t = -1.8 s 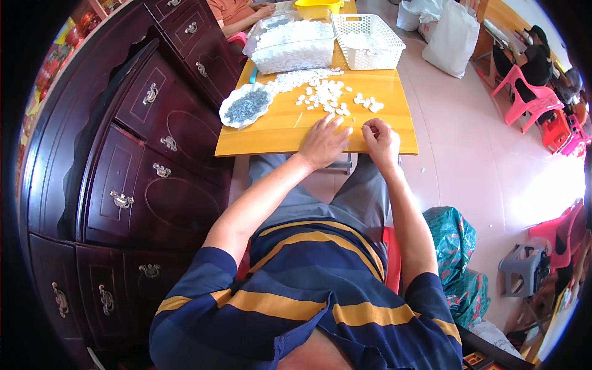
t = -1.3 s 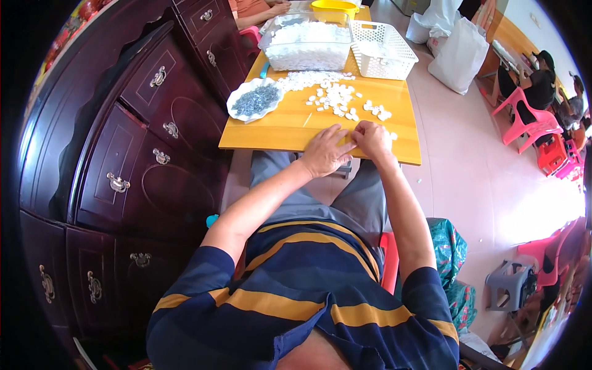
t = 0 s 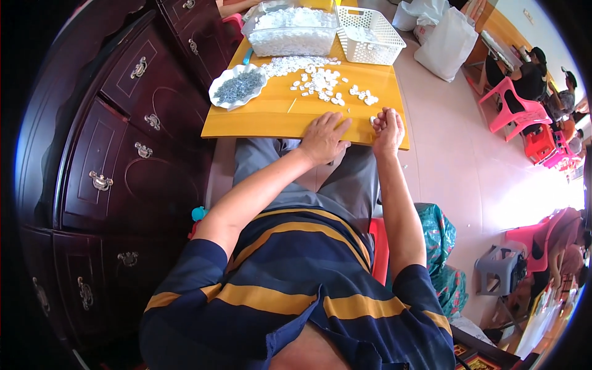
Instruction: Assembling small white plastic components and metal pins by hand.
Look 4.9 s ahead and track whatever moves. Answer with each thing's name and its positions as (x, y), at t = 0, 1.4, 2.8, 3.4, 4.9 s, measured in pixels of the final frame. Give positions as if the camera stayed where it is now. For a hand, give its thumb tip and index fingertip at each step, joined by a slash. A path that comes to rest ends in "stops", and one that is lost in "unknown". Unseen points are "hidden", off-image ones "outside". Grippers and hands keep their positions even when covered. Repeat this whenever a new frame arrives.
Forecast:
left hand: (347, 143)/(349, 120) (336, 128)/(334, 105) (298, 136)/(298, 137) (299, 138)/(299, 139) (343, 145)/(341, 143)
right hand: (391, 108)/(384, 109) (366, 125)/(369, 125) (322, 116)/(326, 109) (313, 117)/(318, 118) (390, 138)/(382, 142)

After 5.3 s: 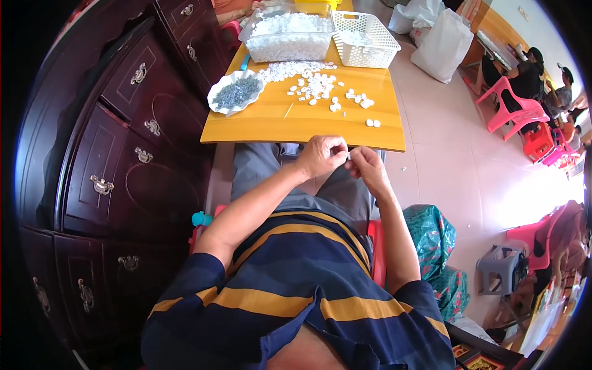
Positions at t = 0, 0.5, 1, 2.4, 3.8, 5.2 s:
small white plastic housing: (350, 155) hidden hidden (339, 166) (351, 156) (352, 156)
left hand: (343, 155)/(341, 154) (340, 161)/(338, 160) (333, 156)/(331, 157) (332, 160)/(333, 163) (332, 121)/(332, 115) (327, 143)/(327, 142)
right hand: (355, 150)/(350, 158) (349, 154)/(347, 158) (347, 158)/(346, 158) (341, 166)/(342, 165) (354, 155)/(354, 154) (357, 156)/(355, 154)

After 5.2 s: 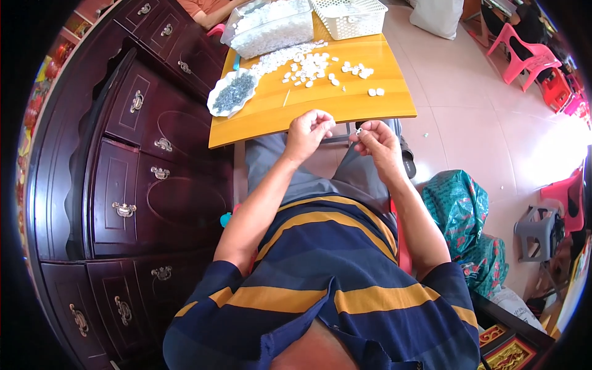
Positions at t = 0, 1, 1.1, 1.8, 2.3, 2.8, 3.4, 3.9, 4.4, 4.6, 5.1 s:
small white plastic housing: (358, 131) (359, 132) (359, 132) (346, 138) (342, 143) (342, 145) stops
left hand: (331, 122)/(331, 122) (369, 170)/(370, 164) (369, 171)/(369, 165) (329, 142)/(332, 136) (332, 149)/(334, 138) (332, 150)/(334, 139) stops
right hand: (363, 130)/(361, 129) (365, 131)/(364, 129) (365, 131)/(364, 129) (350, 137)/(350, 135) (346, 142)/(344, 141) (346, 142)/(344, 143) (347, 144)/(345, 144) stops

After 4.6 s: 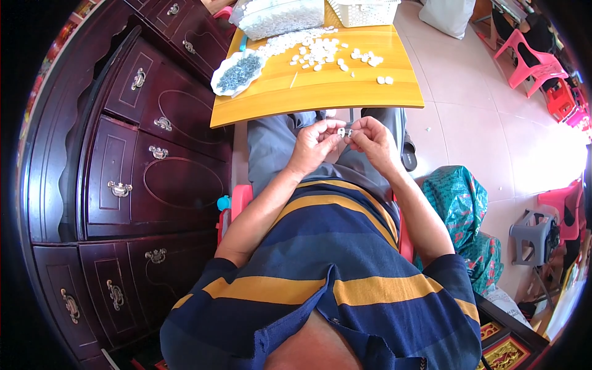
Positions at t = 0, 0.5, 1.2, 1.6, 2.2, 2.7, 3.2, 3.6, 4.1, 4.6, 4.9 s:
small white plastic housing: (349, 132) (349, 133) (346, 135) (347, 131) (346, 131) (347, 133) (347, 129) (372, 117) (399, 95) (398, 91) (396, 88)
left hand: (342, 136)/(346, 125) (339, 135)/(344, 126) (343, 137)/(346, 129) (353, 138)/(352, 117) (350, 138)/(350, 126) (349, 138)/(349, 127) (350, 134)/(350, 124) (350, 105)/(348, 91) (350, 88)/(351, 76) (351, 92)/(350, 77) (354, 93)/(350, 78)
right hand: (354, 132)/(352, 131) (353, 132)/(351, 132) (348, 135)/(345, 135) (353, 128)/(349, 130) (352, 128)/(348, 131) (355, 130)/(349, 132) (356, 127)/(349, 129) (378, 111)/(371, 117) (404, 93)/(402, 99) (401, 86)/(403, 90) (400, 84)/(404, 88)

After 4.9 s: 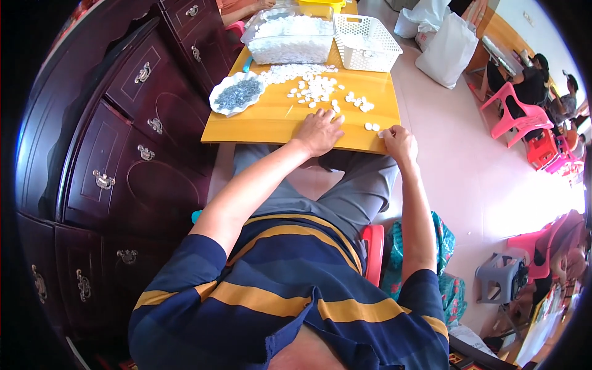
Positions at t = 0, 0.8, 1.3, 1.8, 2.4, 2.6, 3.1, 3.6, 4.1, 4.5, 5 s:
left hand: (342, 134)/(340, 118) (341, 136)/(338, 125) (330, 147)/(327, 141) (327, 147)/(325, 146) (283, 141)/(282, 143) (280, 138)/(279, 139) (280, 137)/(280, 139) (296, 144)/(300, 148) (306, 159)/(310, 161) stops
right hand: (386, 131)/(389, 135) (374, 127)/(374, 128) (327, 104)/(323, 99) (324, 110)/(324, 109) (317, 116)/(321, 116) (318, 113)/(322, 113) (316, 118)/(321, 115) (313, 150)/(315, 149) (315, 165)/(312, 162) stops

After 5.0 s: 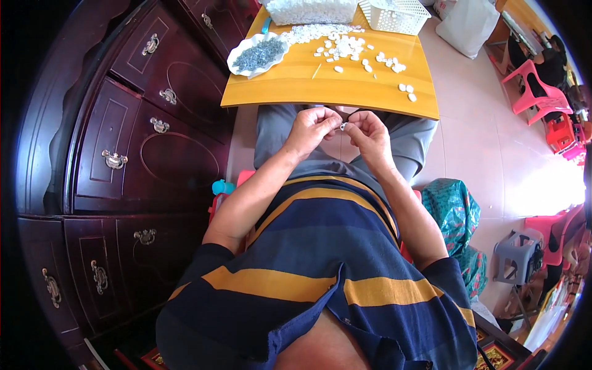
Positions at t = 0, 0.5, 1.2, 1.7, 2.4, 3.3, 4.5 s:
small white plastic housing: (343, 127) (342, 129) (347, 120) (352, 116) (358, 114) (356, 116) (347, 119)
small white plastic cap: (339, 69) (339, 69) (339, 69) (339, 68) (335, 94) hidden (346, 115)
left hand: (338, 118)/(341, 120) (340, 122)/(341, 125) (343, 106)/(344, 107) (340, 69)/(340, 60) (335, 95)/(335, 93) (360, 148)/(362, 143) (341, 117)/(346, 112)
right hand: (346, 126)/(350, 123) (345, 129)/(350, 124) (350, 121)/(357, 119) (356, 116)/(359, 112) (362, 113)/(364, 110) (360, 115)/(361, 112) (348, 120)/(351, 115)

